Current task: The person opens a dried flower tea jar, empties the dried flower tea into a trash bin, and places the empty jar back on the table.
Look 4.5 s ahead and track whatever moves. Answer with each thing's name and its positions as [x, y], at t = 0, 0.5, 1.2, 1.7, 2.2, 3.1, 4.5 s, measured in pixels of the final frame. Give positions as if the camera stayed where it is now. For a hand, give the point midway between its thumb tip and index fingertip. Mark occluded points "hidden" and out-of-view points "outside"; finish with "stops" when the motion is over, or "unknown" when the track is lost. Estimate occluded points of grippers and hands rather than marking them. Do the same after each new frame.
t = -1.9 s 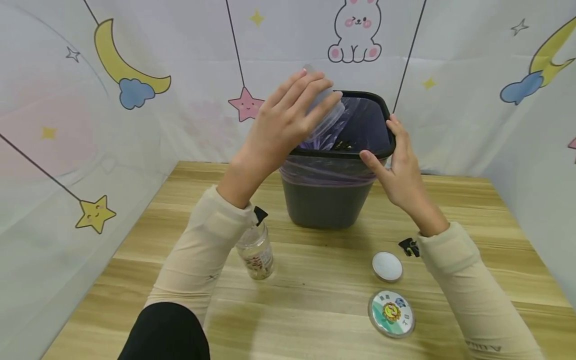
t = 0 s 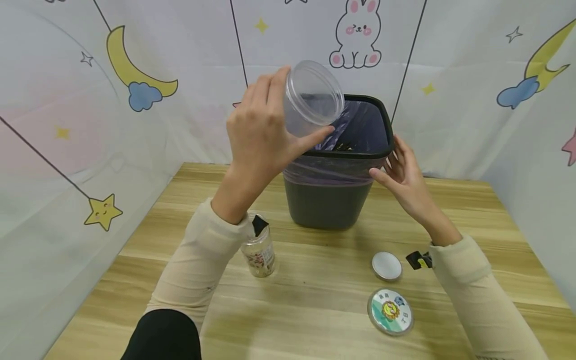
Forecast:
wide clear plastic jar: [308, 100] [321, 123] [342, 172] [346, 209] [340, 234] [328, 252] [325, 257]
left hand: [307, 102] [318, 126] [340, 173] [345, 210] [336, 235] [323, 250] [320, 248]
right hand: [377, 152] [376, 165] [380, 176] [384, 184] [383, 197] [376, 212] [386, 219]

